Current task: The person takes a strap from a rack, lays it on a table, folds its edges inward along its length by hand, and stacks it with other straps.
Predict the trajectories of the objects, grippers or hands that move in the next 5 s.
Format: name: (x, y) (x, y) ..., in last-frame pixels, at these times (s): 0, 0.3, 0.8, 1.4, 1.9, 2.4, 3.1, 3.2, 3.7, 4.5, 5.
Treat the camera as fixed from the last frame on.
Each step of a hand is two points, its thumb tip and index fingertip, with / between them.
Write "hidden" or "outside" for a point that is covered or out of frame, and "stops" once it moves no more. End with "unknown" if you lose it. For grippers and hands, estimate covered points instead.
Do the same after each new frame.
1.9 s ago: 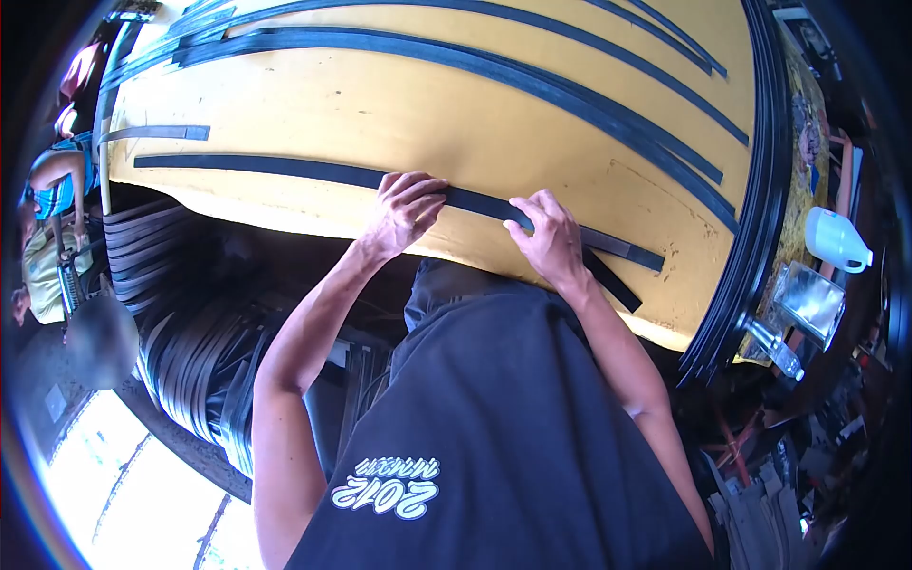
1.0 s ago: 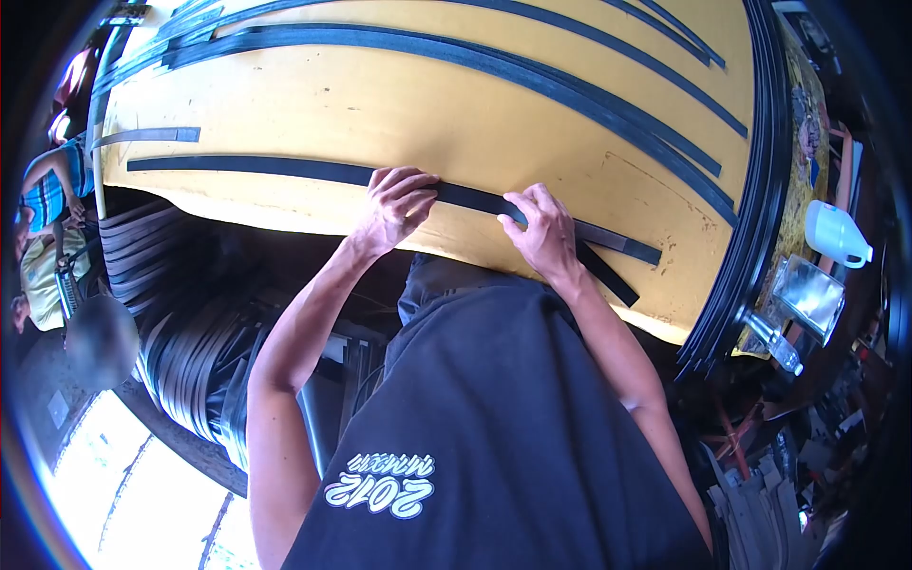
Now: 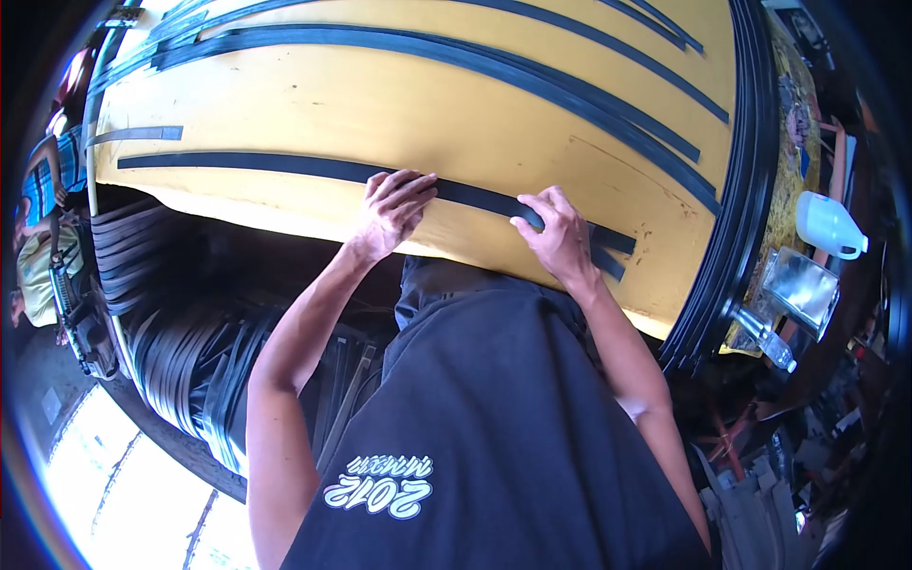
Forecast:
long black strap: (348, 171) (353, 172) (359, 172) (361, 172) (361, 173) (361, 173) (366, 173) (366, 173) (369, 174) (398, 179) (401, 179)
left hand: (420, 205)/(431, 191) (428, 202)/(432, 191) (437, 205)/(443, 195) (436, 207)/(445, 193) (441, 213)/(460, 192) (448, 219)/(471, 195) (449, 222)/(473, 196) (450, 223)/(472, 197) (478, 230)/(500, 209) stops
right hand: (515, 221)/(522, 199) (521, 222)/(527, 201) (520, 223)/(525, 203) (520, 224)/(525, 204) (520, 223)/(524, 203) (520, 223)/(525, 203) (521, 223)/(526, 203) (522, 223)/(526, 203) (520, 224)/(524, 202) (556, 235)/(562, 216) (556, 235)/(561, 216)

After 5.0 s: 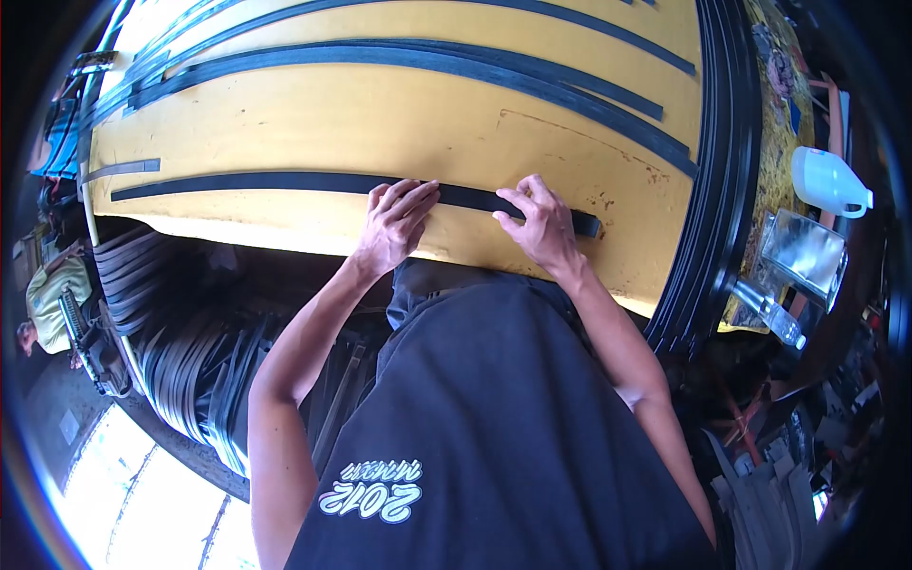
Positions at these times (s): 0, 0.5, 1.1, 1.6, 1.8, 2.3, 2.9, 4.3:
long black strap: (333, 181) (334, 182) (339, 183) (338, 182) (345, 183) (354, 184) stops
left hand: (419, 220)/(435, 194) (444, 229)/(462, 199) (457, 232)/(473, 201) stops
right hand: (499, 216)/(502, 195) (498, 215)/(502, 195) (523, 221)/(527, 200) stops

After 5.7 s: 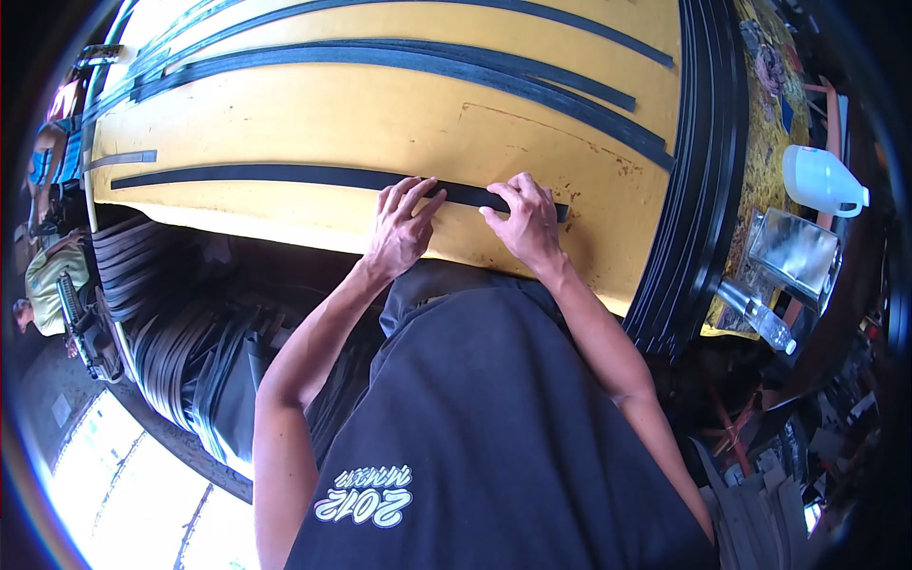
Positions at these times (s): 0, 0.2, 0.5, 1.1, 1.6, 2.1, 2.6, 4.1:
long black strap: (322, 174) (322, 174) (323, 175) (333, 176) (337, 176) (338, 176) (342, 177) (353, 177)
left hand: (424, 224)/(444, 193) (433, 228)/(455, 196) (443, 229)/(464, 198) (441, 229)/(469, 198) (444, 230)/(469, 199) (449, 230)/(475, 198) (463, 230)/(488, 200) (476, 230)/(499, 202)
right hand: (485, 211)/(492, 191) (485, 211)/(492, 191) (485, 212)/(492, 191) (519, 220)/(526, 200) (521, 220)/(529, 201) (521, 220)/(529, 202) (525, 221)/(532, 201) (546, 227)/(555, 205)

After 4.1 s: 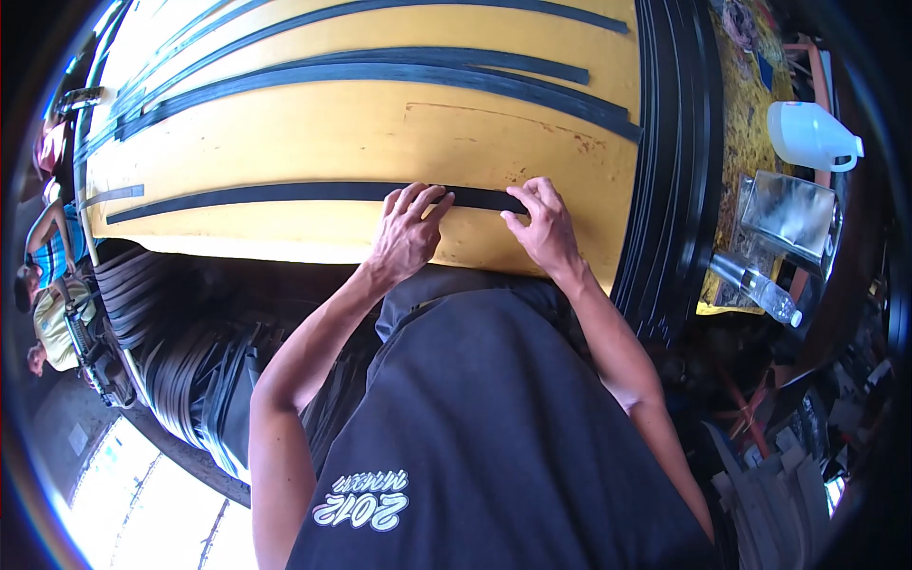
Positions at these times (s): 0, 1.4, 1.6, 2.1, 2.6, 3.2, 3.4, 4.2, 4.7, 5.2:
left hand: (433, 227)/(451, 196) (437, 227)/(456, 195) (441, 228)/(461, 196) (456, 232)/(483, 200) (460, 232)/(491, 200) (419, 213)/(443, 175) (458, 234)/(471, 196) (507, 219)/(513, 193) (519, 217)/(514, 203) (502, 207)/(493, 206)
right hand: (506, 215)/(512, 192) (518, 215)/(526, 194) (518, 216)/(525, 195) (518, 215)/(525, 195) (518, 216)/(525, 195) (556, 208)/(557, 183) (514, 220)/(510, 189) (523, 215)/(524, 194) (524, 203)/(527, 193) (512, 205)/(514, 200)

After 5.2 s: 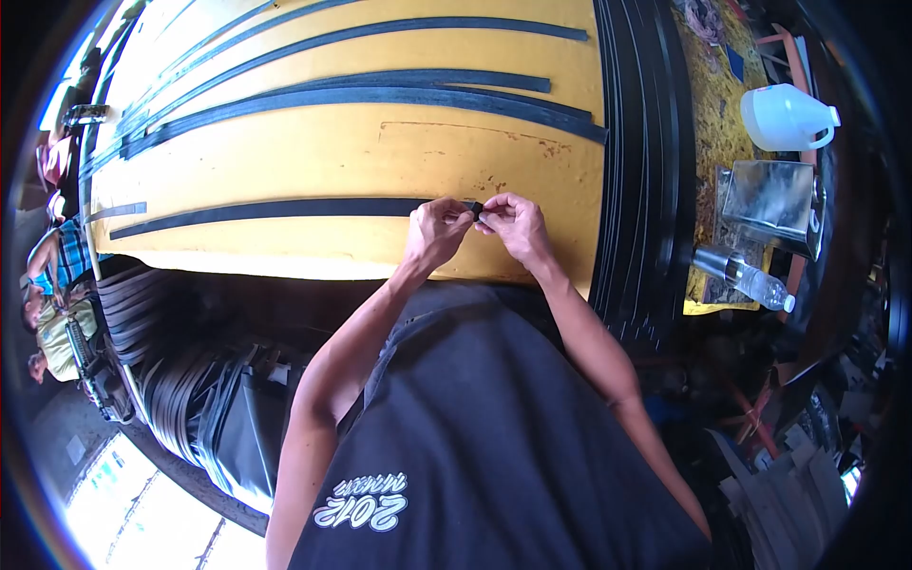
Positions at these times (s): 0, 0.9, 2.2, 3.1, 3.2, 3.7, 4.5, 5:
long black strap: (298, 207) (298, 205) (300, 205) (298, 205) (299, 204) (297, 206) (285, 209) (250, 212)
left hand: (470, 213)/(463, 214) (472, 225)/(466, 206) (460, 228)/(474, 209) (456, 229)/(482, 208) (452, 222)/(470, 196) (422, 227)/(431, 204) (407, 239)/(387, 197) (388, 238)/(367, 199)
right hand: (482, 212)/(484, 208) (492, 207)/(490, 202) (493, 216)/(491, 202) (497, 218)/(492, 201) (501, 217)/(495, 200) (481, 249)/(483, 207) (478, 243)/(495, 197) (440, 253)/(455, 202)

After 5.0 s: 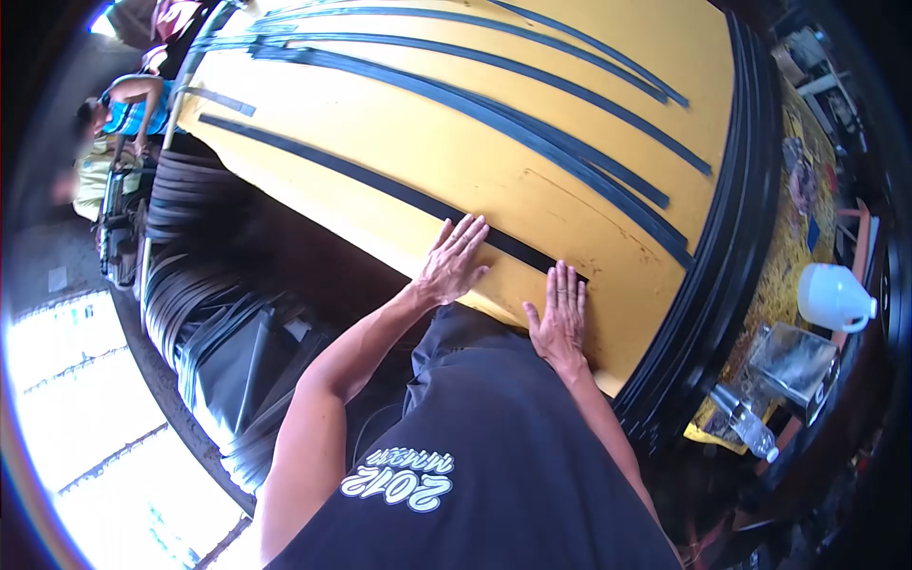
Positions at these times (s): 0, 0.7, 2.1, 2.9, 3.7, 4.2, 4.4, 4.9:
long black strap: (378, 181) (335, 166) (277, 143) (269, 141) (329, 153) (301, 146) (284, 142) (297, 157)
left hand: (486, 268)/(485, 226) (352, 189)/(335, 154) (236, 138)/(232, 121) (208, 125)/(203, 114) (218, 134)/(211, 130) unknown
right hand: (525, 303)/(556, 266) (507, 276)/(548, 255) (462, 236)/(499, 226) (479, 230)/(521, 235) (418, 219)/(437, 198) unknown

